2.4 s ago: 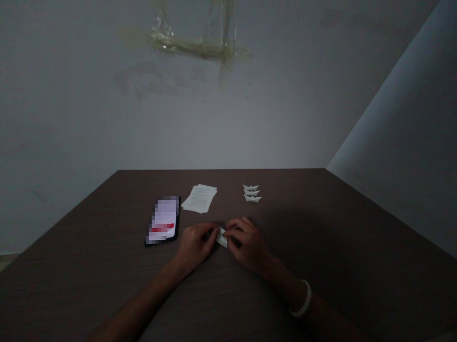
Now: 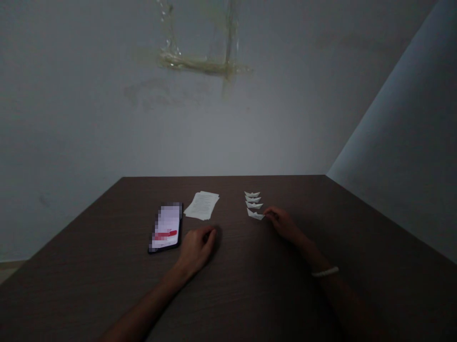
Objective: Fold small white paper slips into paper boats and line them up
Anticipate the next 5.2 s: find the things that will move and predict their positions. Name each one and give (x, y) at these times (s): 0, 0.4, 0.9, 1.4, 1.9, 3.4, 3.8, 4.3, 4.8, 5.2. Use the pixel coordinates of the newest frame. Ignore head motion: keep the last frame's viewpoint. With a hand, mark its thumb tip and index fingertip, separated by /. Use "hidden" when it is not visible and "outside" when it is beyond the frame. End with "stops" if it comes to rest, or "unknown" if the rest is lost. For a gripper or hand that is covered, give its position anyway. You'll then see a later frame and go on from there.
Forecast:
white printed paper slip: (201, 206) (201, 206) (201, 206) (201, 206) (203, 205) (230, 224) (230, 226) (227, 225) (231, 226) (229, 242)
left hand: (216, 230)/(218, 237) (216, 232)/(219, 236) (215, 233)/(219, 237) (212, 228)/(213, 223) (211, 217)/(205, 216) (223, 240)/(225, 239) (216, 237)/(223, 232) (206, 223)/(210, 222) (211, 227)/(209, 239) (218, 230)/(219, 225)
right hand: (268, 215)/(265, 216) (266, 210)/(262, 212) (268, 208)/(263, 208) (239, 236)/(234, 233) (238, 237)/(233, 234) (244, 230)/(237, 224) (241, 231)/(237, 232) (244, 224)/(244, 227) (248, 218)/(248, 217) (245, 225)/(243, 225)

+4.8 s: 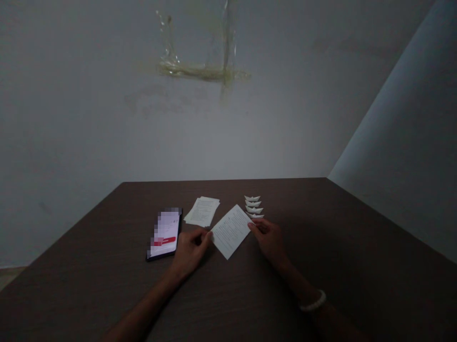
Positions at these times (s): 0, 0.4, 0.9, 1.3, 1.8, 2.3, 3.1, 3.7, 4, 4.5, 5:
white printed paper slip: (231, 232) (230, 248) (231, 253) (230, 246) (230, 243) (231, 248) (226, 232) (233, 238) (233, 240) (232, 239) (229, 242)
left hand: (211, 233)/(209, 245) (218, 236)/(219, 230) (219, 239)/(221, 243) (217, 235)/(218, 237) (229, 260)/(226, 224) (216, 238)/(220, 232) (207, 226)/(208, 225) (216, 246)/(226, 238) (219, 249)/(229, 244) (221, 247)/(231, 243) (225, 249)/(227, 239)
right hand: (249, 224)/(248, 222) (245, 230)/(243, 230) (245, 231)/(245, 232) (243, 235)/(241, 234) (244, 235)/(243, 236) (243, 236)/(242, 238) (243, 236)/(243, 229) (247, 235)/(240, 234) (244, 240)/(241, 236) (242, 239)/(244, 239) (241, 237)/(242, 236)

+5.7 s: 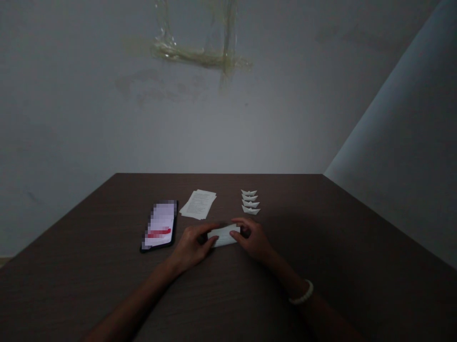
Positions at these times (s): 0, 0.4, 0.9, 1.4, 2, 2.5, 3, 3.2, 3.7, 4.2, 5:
white printed paper slip: (224, 236) (226, 234) (226, 235) (229, 227) (230, 234) (230, 236) (230, 237) (231, 237) (228, 240) (228, 242) (228, 244)
left hand: (216, 237)/(220, 225) (216, 232)/(215, 226) (217, 232)/(215, 236) (218, 231)/(216, 233) (221, 233)/(221, 232) (222, 236)/(225, 237) (223, 236)/(225, 239) (223, 236)/(225, 240) (222, 234)/(222, 240) (223, 235)/(222, 239) (220, 232)/(220, 228)
right hand: (232, 233)/(232, 220) (233, 231)/(232, 224) (233, 231)/(233, 222) (234, 227)/(237, 213) (232, 231)/(234, 213) (230, 235)/(231, 216) (230, 234)/(231, 217) (230, 234)/(231, 217) (232, 229)/(233, 224) (231, 230)/(231, 229) (229, 231)/(230, 230)

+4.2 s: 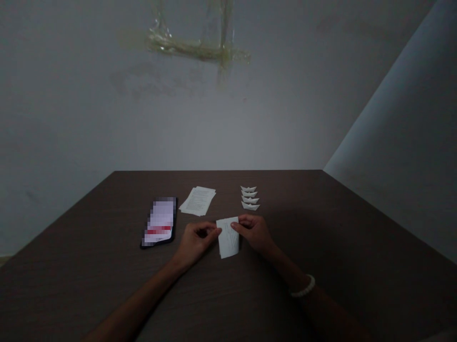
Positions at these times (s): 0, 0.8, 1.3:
left hand: (222, 229)/(221, 234) (219, 227)/(220, 223) (221, 227)/(220, 228)

